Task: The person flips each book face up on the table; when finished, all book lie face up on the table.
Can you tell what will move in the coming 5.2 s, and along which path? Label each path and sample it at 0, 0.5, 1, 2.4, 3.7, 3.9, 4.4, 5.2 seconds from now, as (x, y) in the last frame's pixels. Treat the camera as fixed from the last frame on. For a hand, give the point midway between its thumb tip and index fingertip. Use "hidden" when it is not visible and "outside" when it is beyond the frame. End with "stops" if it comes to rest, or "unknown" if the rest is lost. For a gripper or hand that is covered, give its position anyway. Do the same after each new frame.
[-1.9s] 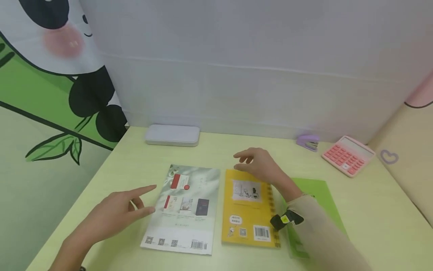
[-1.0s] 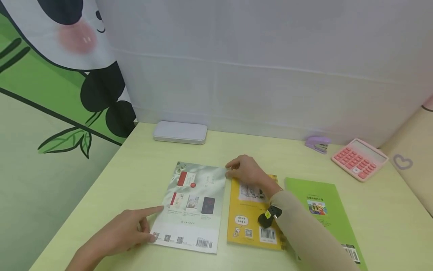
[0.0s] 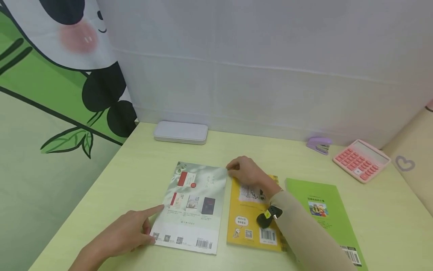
white magazine: (191, 205) (192, 205) (193, 206) (196, 208) (192, 200) (192, 199) (192, 192) (191, 185)
left hand: (155, 222) (156, 223) (156, 223) (160, 226) (164, 231) (165, 232) (165, 230) (150, 226)
right hand: (221, 169) (221, 166) (222, 165) (218, 168) (220, 163) (219, 163) (220, 158) (220, 151)

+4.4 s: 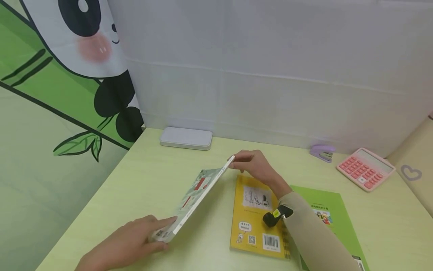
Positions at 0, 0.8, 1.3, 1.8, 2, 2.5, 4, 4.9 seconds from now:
white magazine: (195, 196) (194, 188) (193, 182) (196, 173) (198, 172) (201, 171) (213, 189) (214, 195)
left hand: (168, 232) (154, 228) (155, 213) (150, 183) (150, 179) (151, 177) (167, 191) (169, 200)
right hand: (223, 163) (223, 156) (225, 151) (233, 143) (236, 141) (241, 139) (240, 161) (238, 170)

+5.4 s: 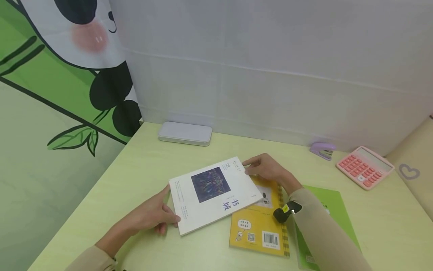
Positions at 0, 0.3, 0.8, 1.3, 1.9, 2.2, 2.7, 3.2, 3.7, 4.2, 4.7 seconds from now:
white magazine: (214, 193) (214, 194) (213, 195) (213, 195) (213, 195) (213, 195) (212, 195) (211, 195) (207, 194) (203, 193) (202, 194)
left hand: (169, 200) (169, 200) (163, 194) (164, 180) (167, 182) (168, 183) (168, 183) (165, 186) (161, 190) (159, 194) (159, 198)
right hand: (238, 168) (238, 168) (243, 169) (252, 184) (252, 194) (252, 195) (253, 196) (251, 192) (248, 187) (243, 179) (240, 175)

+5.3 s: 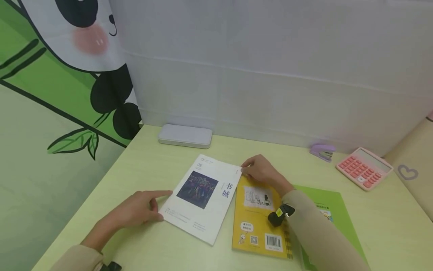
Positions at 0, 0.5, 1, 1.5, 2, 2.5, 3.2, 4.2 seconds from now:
white magazine: (202, 196) (202, 193) (202, 192) (203, 189) (204, 184) stops
right hand: (235, 169) (231, 165) (230, 166) (228, 165) stops

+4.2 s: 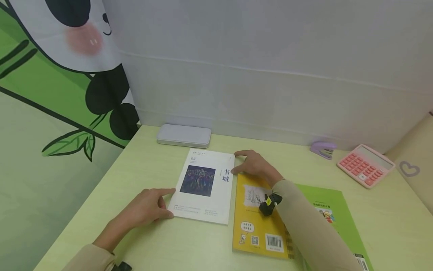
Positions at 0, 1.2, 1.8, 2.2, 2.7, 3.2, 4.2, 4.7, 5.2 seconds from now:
left hand: (168, 202) (169, 198) (201, 195) (223, 206) (233, 218) (232, 232) (232, 234) (232, 236) (234, 232)
right hand: (226, 162) (232, 157) (262, 152) (278, 166) (277, 179) (274, 182) (275, 181) stops

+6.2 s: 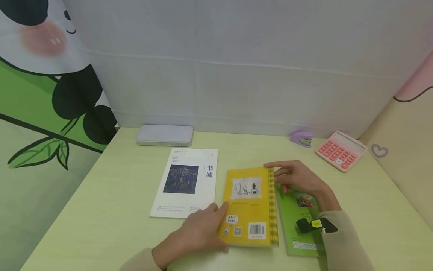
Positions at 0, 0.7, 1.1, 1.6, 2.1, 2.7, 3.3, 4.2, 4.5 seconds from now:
yellow book: (249, 205) (251, 204) (251, 203) (250, 204) (248, 201) (246, 192) (237, 174) (232, 169) (234, 171)
left hand: (223, 225) (226, 225) (224, 227) (223, 229) (221, 228) (214, 217) (198, 190) (191, 168) (192, 169)
right hand: (263, 172) (264, 171) (264, 170) (264, 169) (262, 169) (264, 163) (268, 155) (265, 153) (264, 154)

